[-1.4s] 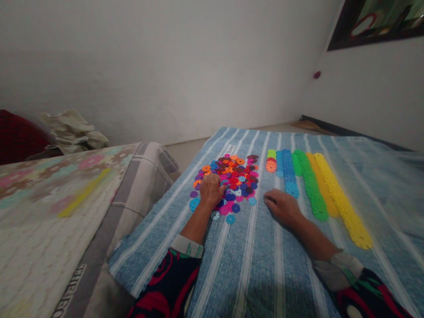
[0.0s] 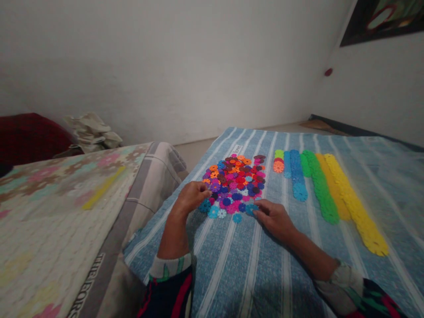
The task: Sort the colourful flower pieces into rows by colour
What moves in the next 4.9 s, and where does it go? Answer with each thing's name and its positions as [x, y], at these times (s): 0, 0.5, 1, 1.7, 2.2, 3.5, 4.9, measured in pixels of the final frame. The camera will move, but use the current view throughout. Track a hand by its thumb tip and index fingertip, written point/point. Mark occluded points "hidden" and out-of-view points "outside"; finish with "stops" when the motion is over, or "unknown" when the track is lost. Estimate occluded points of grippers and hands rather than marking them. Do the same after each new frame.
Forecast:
light blue flower piece: [252, 209] [253, 211] [253, 211] [250, 210] [255, 206] [301, 190] [300, 191]
light blue flower piece: [213, 212] [213, 211] [215, 210] [219, 207] [252, 209] [300, 192] [301, 194]
light blue flower piece: [204, 206] [204, 206] [204, 206] [204, 206] [204, 206] [205, 202] [217, 200]
left hand: [213, 195]/[209, 200] [212, 215]/[208, 214] [213, 217]/[212, 212] [219, 206]/[210, 211] [248, 209]/[245, 212] [197, 195]/[198, 195] [218, 199]/[210, 203]
right hand: [256, 212]/[251, 211] [256, 213]/[251, 212] [255, 213]/[250, 212] [252, 213]/[246, 212] [254, 209]/[249, 207] [304, 193]/[301, 187] [270, 203]/[265, 198]

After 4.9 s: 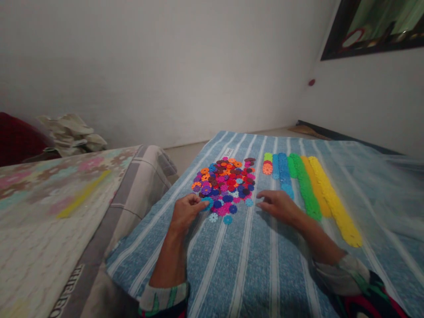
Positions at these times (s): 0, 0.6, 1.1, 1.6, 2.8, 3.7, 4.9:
light blue flower piece: [207, 203] [235, 210] [288, 187] [287, 190] [283, 198] stops
left hand: [208, 202]/[201, 206] [238, 218]/[230, 215] [235, 208]/[230, 213] [238, 209]/[230, 214] [237, 209]/[229, 216] [221, 208]/[220, 213] [207, 190]/[203, 190]
right hand: [259, 205]/[255, 200] [240, 217]/[237, 218] [294, 185]/[288, 182] [293, 195]/[286, 189] [273, 211]/[271, 210] [260, 255]/[262, 258] [249, 263]/[245, 256]

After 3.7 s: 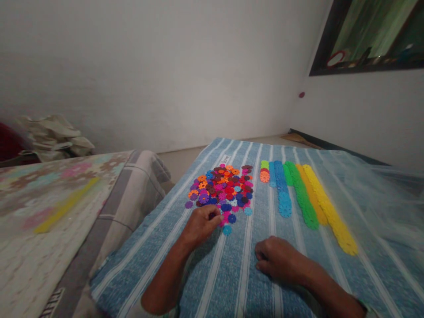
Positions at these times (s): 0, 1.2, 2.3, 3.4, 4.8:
purple flower piece: [203, 197] [203, 197] [205, 190] [205, 190] [225, 202]
left hand: [222, 218]/[220, 224] [205, 199]/[201, 199] [204, 189]/[201, 191] [204, 190]/[201, 194] [219, 195]/[221, 196]
right hand: [262, 267]/[264, 270] [252, 277]/[246, 270] [251, 276]/[246, 269] [252, 276]/[246, 268] [249, 228]/[248, 227]

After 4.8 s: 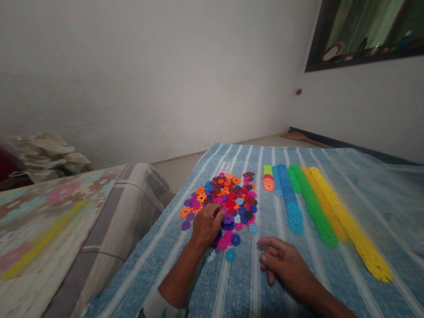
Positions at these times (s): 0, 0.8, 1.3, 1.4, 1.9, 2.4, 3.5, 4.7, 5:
medium blue flower piece: [209, 186] [204, 184] [202, 182] [203, 183] [206, 183] hidden [274, 216] [314, 198] [303, 194]
left hand: [221, 210]/[223, 211] [207, 189]/[207, 187] [205, 183]/[200, 182] [205, 182]/[201, 181] [208, 186]/[207, 185] [209, 187]/[208, 185] [279, 226]/[276, 212] [298, 219]/[287, 198] [296, 219]/[288, 201]
right hand: [258, 254]/[256, 249] [258, 256]/[254, 249] [253, 255]/[252, 253] [252, 255]/[252, 253] [252, 256]/[251, 253] [252, 256]/[251, 253] [278, 220]/[273, 221] [320, 198]/[315, 197] [305, 193]/[300, 190]

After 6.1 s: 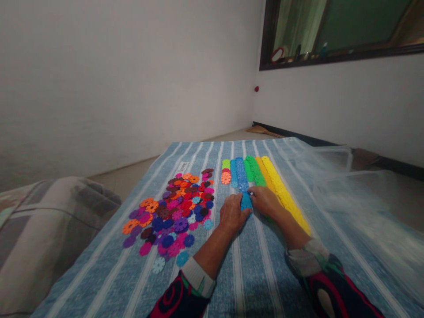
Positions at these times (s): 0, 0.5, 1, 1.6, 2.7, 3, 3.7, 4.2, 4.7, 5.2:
left hand: [249, 210]/[244, 199] [250, 213]/[243, 202] [248, 213]/[246, 208] [245, 214]/[241, 207] [186, 230]/[184, 217] [185, 226]/[188, 217] [199, 232]/[198, 219] [198, 230]/[194, 219] [199, 230]/[194, 223] [199, 222]/[197, 215]
right hand: [251, 196]/[247, 194] [254, 196]/[248, 191] [254, 197]/[247, 193] [250, 199]/[248, 194] [213, 253]/[210, 261] stops

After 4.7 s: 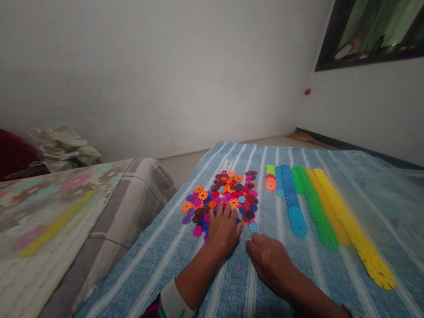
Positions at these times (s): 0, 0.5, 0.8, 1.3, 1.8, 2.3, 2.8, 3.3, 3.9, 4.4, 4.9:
orange flower piece: hidden hidden hidden hidden hidden hidden [235, 206] [234, 207] [203, 194] stops
left hand: [242, 224]/[237, 215] [243, 216]/[240, 209] [243, 215]/[239, 208] [238, 210]/[235, 213] [237, 207]/[233, 207] [234, 207]/[235, 202] [230, 208]/[236, 202] [230, 207]/[232, 208] [199, 195]/[200, 196] [205, 197]/[199, 200] [203, 198]/[201, 197]

